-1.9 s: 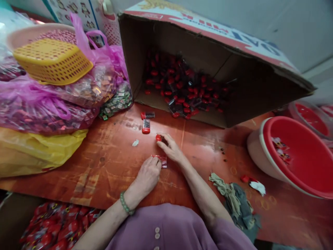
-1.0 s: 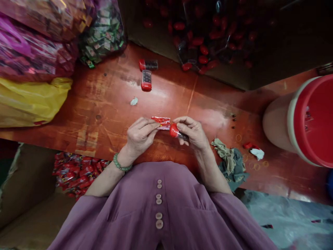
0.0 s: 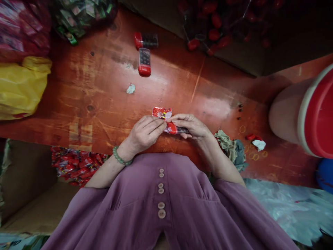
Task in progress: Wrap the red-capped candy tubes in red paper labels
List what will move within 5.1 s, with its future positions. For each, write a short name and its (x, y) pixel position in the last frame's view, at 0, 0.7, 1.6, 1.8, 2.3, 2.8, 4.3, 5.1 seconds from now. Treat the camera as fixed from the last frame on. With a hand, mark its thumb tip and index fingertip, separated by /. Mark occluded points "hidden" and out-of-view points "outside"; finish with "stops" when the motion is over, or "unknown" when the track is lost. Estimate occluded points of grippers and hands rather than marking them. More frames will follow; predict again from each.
red-capped candy tube: (176, 129) (170, 128) (155, 121) (154, 121) (142, 131) hidden hidden hidden
red-capped candy tube: (145, 62) (145, 62) (145, 62) (145, 62) (145, 62) (145, 62) (189, 95) (190, 122)
red printed label sleeve: (163, 123) (162, 123) (144, 113) (142, 114) (137, 129) hidden hidden hidden
red printed label sleeve: hidden (161, 113) (161, 113) (161, 113) (161, 113) (161, 113) (164, 110) (168, 122)
left hand: (161, 128)/(168, 127) (167, 135)/(160, 111) (152, 121)/(151, 118) (150, 120)/(150, 120) (143, 136)/(144, 134) (68, 164)/(56, 152) (162, 114)/(162, 115) (167, 126)/(163, 128)
right hand: (172, 123)/(167, 122) (173, 116)/(168, 120) (160, 128)/(157, 115) (158, 129)/(156, 119) (148, 141)/(153, 135) (166, 121)/(163, 116) (183, 91)/(188, 82) (192, 116)/(193, 116)

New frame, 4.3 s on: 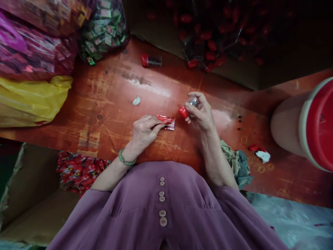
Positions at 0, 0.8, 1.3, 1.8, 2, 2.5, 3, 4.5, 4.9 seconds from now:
red-capped candy tube: (188, 107) (189, 131) (186, 138) (182, 144) (179, 146) (179, 143) (176, 142) (171, 141) (169, 143)
red printed label sleeve: (165, 121) (168, 131) (173, 143) (172, 145) (171, 146) (168, 146) (164, 142) (163, 132) (155, 133)
left hand: (164, 123)/(164, 125) (168, 135)/(165, 137) (171, 145)/(167, 144) (170, 146)/(167, 145) (171, 146)/(168, 146) (174, 142)/(172, 141) (171, 141)/(170, 139) (169, 139)/(169, 135) (165, 136)/(165, 134)
right hand: (183, 103)/(188, 95) (191, 127)/(193, 126) (188, 141)/(186, 134) (183, 147)/(178, 143) (180, 147)/(174, 144) (176, 141)/(172, 137) (175, 138)/(172, 134) (169, 146)/(170, 128) (165, 148)/(166, 131)

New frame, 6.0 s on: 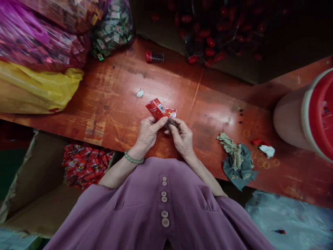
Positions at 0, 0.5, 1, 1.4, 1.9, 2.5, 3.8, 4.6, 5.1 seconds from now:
red-capped candy tube: (168, 120) (164, 122) (161, 122) (160, 117) (159, 116) (162, 121) hidden hidden hidden
red printed label sleeve: (157, 110) (155, 112) (152, 113) (154, 113) (156, 113) (160, 119) hidden hidden hidden
grey-green cloth rag: (237, 161) (237, 161) (237, 161) (237, 161) (237, 161) (237, 161) (237, 157) (231, 141) (228, 140)
left hand: (168, 117)/(167, 118) (163, 118)/(163, 120) (162, 117)/(161, 118) (161, 116)/(164, 119) (163, 117)/(165, 117) (166, 122)/(167, 120) (182, 146)/(183, 135) (235, 144)/(249, 140) (225, 146)/(222, 146)
right hand: (170, 125)/(168, 120) (168, 127)/(168, 123) (164, 127)/(164, 123) (165, 125)/(165, 122) (164, 127)/(165, 120) (164, 130)/(167, 121) (228, 146)/(224, 143) (234, 148)/(232, 146) (238, 146)/(237, 137)

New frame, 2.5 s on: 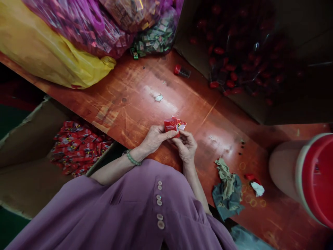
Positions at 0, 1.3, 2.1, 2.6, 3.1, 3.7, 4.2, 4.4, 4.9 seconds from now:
red-capped candy tube: (182, 72) (182, 72) (182, 72) (182, 72) (182, 72) (176, 71) (228, 127) (254, 155) (219, 142)
grey-green cloth rag: (227, 191) (234, 189) (237, 174) (228, 168) (224, 173) (231, 168) stops
left hand: (177, 132)/(177, 131) (185, 159)/(188, 149) (232, 173)/(246, 173) (221, 172)/(217, 170) (178, 133)/(184, 127) (176, 126)/(184, 123) (182, 127)/(179, 128) (183, 125)/(178, 128) (188, 128)/(186, 130)
right hand: (172, 138)/(176, 131) (223, 172)/(219, 168) (229, 176)/(227, 174) (233, 175)/(234, 166) (234, 159)/(231, 161) (176, 71)/(175, 68) (233, 123)/(225, 120) (265, 152)/(253, 151) (229, 141)/(222, 132)

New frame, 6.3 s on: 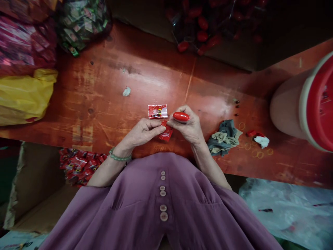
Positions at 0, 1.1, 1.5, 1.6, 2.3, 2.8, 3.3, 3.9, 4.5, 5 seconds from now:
red-capped candy tube: (181, 117) (187, 125) (179, 132) (179, 132) (175, 125) (170, 120) (165, 120) (163, 116) (159, 112) (161, 110)
red printed label sleeve: (165, 132) (165, 127) (166, 132) (166, 133) (159, 125) (154, 115) (154, 108) (155, 103) (150, 103) (152, 102)
left hand: (170, 129)/(165, 138) (168, 131)/(161, 129) (168, 133)/(162, 133) (168, 134)/(163, 133) (159, 133)/(163, 129) (164, 117)/(163, 123) (157, 111)/(160, 117) (162, 114)/(163, 116) (160, 112)/(163, 109) (162, 108)/(164, 109)
right hand: (166, 122)/(176, 118) (180, 131)/(177, 121) (177, 137)/(170, 129) (178, 137)/(171, 131) (171, 129)/(169, 126) (162, 122)/(166, 121) (166, 122)/(163, 116) (166, 122)/(162, 120) (161, 120)/(158, 118) (159, 118)/(158, 116)

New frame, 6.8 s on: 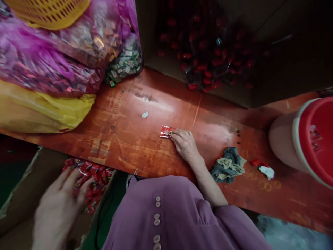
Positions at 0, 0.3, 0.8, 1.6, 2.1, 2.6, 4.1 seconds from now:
red-capped candy tube: hidden hidden hidden (190, 107) (193, 132) (185, 137) (174, 137)
red printed label sleeve: (168, 132) (170, 131) (170, 131) (173, 129) (173, 133) (173, 140) (165, 134)
left hand: (93, 180)/(90, 170) (164, 139)/(170, 130) (167, 134)/(169, 136) (171, 129)/(173, 130) (173, 136)/(172, 135) (170, 141)/(173, 141) (172, 136)/(170, 137)
right hand: (172, 137)/(168, 134) (173, 136)/(168, 135) (190, 86)/(191, 82) (182, 100)/(188, 98) (194, 131)/(201, 127) (180, 140)/(182, 137) (176, 131)/(176, 132)

